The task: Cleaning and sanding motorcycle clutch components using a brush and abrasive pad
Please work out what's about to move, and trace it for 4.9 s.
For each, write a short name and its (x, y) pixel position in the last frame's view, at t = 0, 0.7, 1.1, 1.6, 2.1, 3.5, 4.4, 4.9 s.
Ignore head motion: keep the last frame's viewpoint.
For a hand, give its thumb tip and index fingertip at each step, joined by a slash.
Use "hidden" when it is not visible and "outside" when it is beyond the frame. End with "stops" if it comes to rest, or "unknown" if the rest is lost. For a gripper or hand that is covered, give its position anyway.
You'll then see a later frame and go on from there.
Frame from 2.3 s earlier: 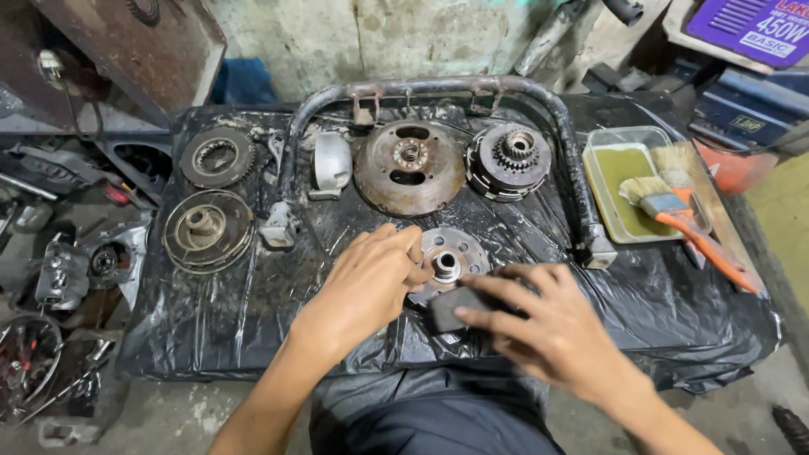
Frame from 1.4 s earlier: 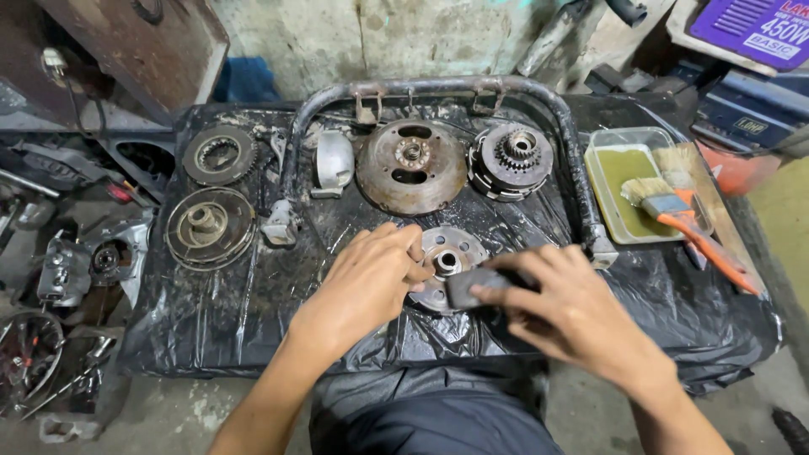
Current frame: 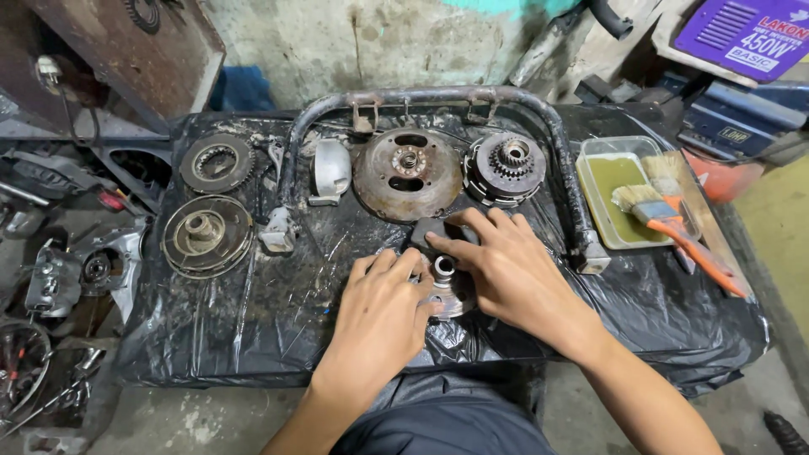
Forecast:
dark gray abrasive pad: (442, 235) (452, 238) (458, 242) (460, 241) (444, 236) (470, 246) (462, 243) (455, 238)
left hand: (436, 308)/(428, 294) (437, 308)/(426, 295) (439, 308)/(427, 289) (438, 309)/(428, 292) (438, 308)/(427, 286) (439, 308)/(433, 273) stops
right hand: (481, 271)/(430, 234) (480, 273)/(439, 237) (481, 275)/(443, 240) (478, 279)/(447, 240) (475, 273)/(433, 234) (495, 284)/(453, 246) (481, 281)/(448, 240) (477, 276)/(442, 237)

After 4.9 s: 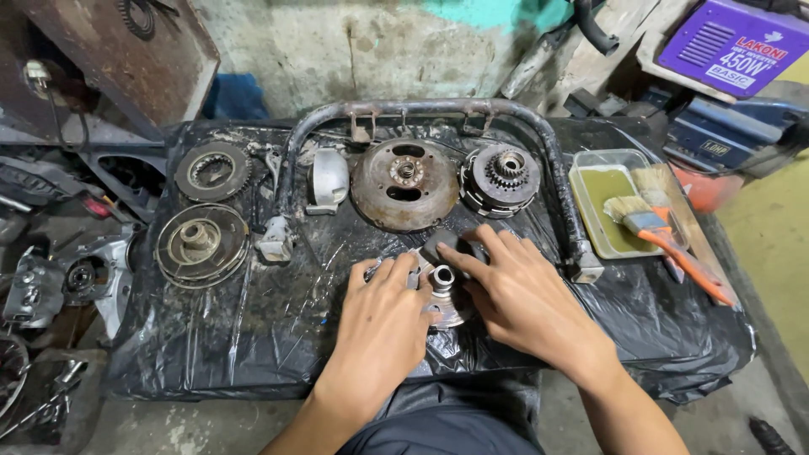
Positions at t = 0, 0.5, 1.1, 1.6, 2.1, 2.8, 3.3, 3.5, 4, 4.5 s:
dark gray abrasive pad: (453, 246) (449, 245) (448, 245) (449, 245) (461, 251) (479, 259) (492, 266) (467, 249) (456, 245) (458, 249)
right hand: (474, 284)/(440, 246) (472, 278)/(436, 242) (473, 280)/(436, 242) (471, 281)/(436, 243) (481, 287)/(448, 248) (497, 295)/(458, 256) (515, 304)/(472, 263) (486, 285)/(450, 242) (479, 281)/(441, 238) (475, 283)/(440, 249)

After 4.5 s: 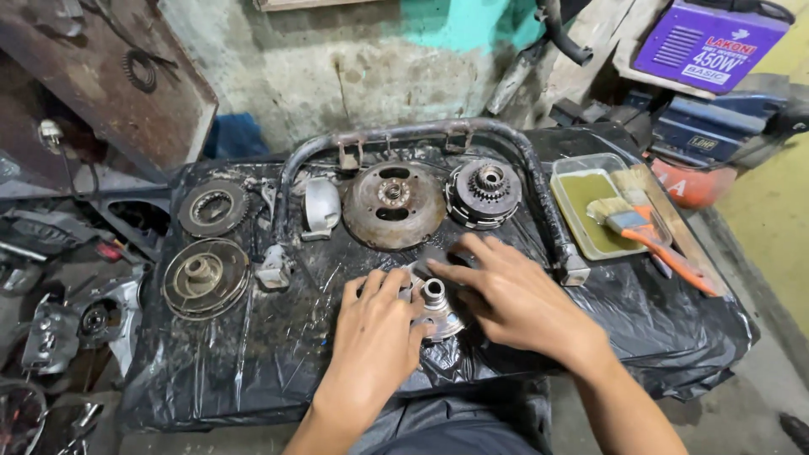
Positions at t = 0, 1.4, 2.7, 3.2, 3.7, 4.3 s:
dark gray abrasive pad: (445, 262) (487, 277) (471, 266) (471, 270) (471, 276) (437, 255)
right hand: (464, 293)/(428, 263) (517, 311)/(462, 274) (498, 299)/(452, 267) (502, 302)/(450, 270) (488, 309)/(450, 272) (460, 289)/(421, 250)

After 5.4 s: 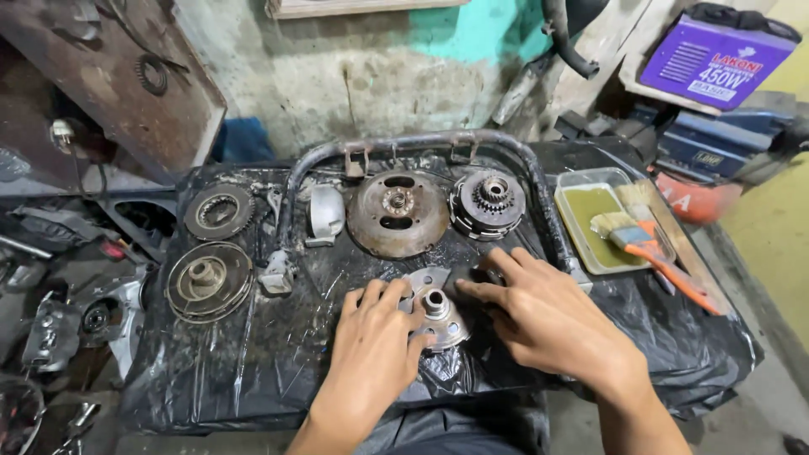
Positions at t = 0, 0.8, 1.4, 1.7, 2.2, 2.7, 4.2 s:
dark gray abrasive pad: (475, 283) (466, 279) (442, 271) (460, 279) (444, 271) (455, 270) (478, 283)
left hand: (429, 339)/(420, 319) (431, 340)/(422, 317) (430, 339)/(422, 316) (430, 339)/(422, 316) (432, 342)/(422, 314) (431, 340)/(421, 300) (416, 356)/(434, 264)
right hand: (499, 312)/(452, 281) (488, 311)/(445, 276) (463, 303)/(424, 265) (480, 310)/(440, 277) (461, 307)/(425, 266) (473, 305)/(436, 264) (494, 319)/(461, 278)

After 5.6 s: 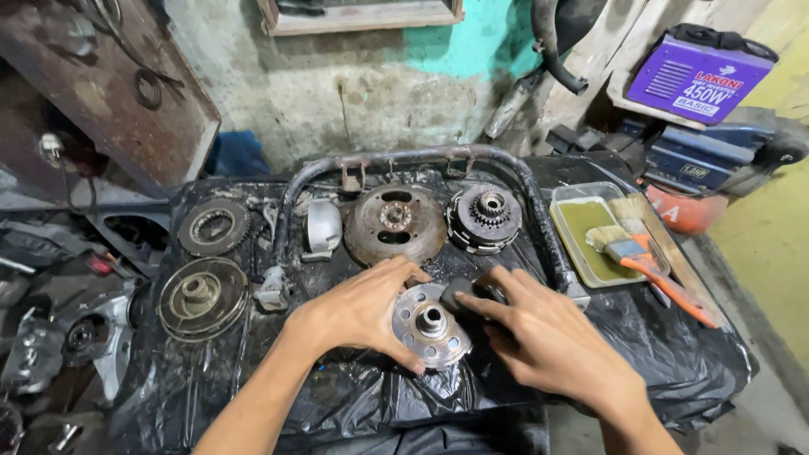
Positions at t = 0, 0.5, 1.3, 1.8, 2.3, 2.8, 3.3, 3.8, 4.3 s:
dark gray abrasive pad: (471, 297) (470, 293) (459, 307) (462, 316) (465, 302) (443, 295) (454, 294) (471, 305) (484, 308)
right hand: (493, 334)/(454, 292) (497, 323)/(452, 290) (443, 346)/(446, 291) (455, 368)/(452, 297) (476, 346)/(451, 308) (481, 316)/(450, 308) (480, 312)/(458, 309) (478, 343)/(472, 314) (493, 342)/(482, 317)

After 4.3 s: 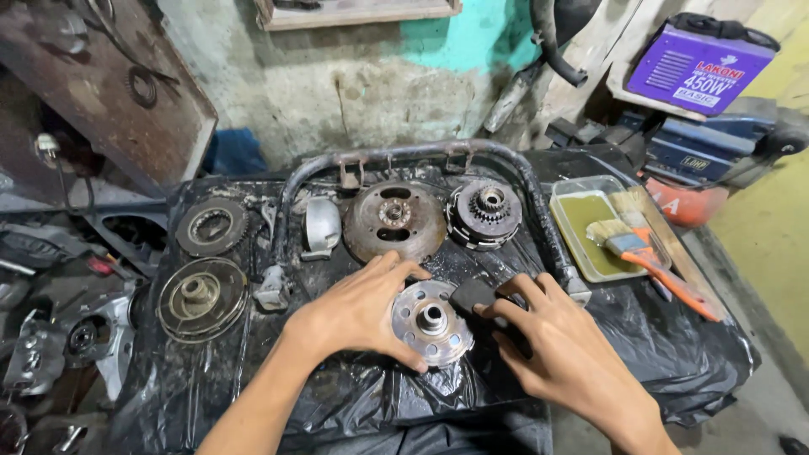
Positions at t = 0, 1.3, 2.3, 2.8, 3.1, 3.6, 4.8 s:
dark gray abrasive pad: (485, 305) (461, 308) (470, 320) (469, 337) (462, 313) (493, 340) (459, 346)
right hand: (496, 339)/(484, 314) (454, 345)/(452, 307) (462, 354)/(464, 305) (454, 375)/(460, 322) (450, 348)/(458, 300) (522, 381)/(490, 343) (492, 378)/(458, 345)

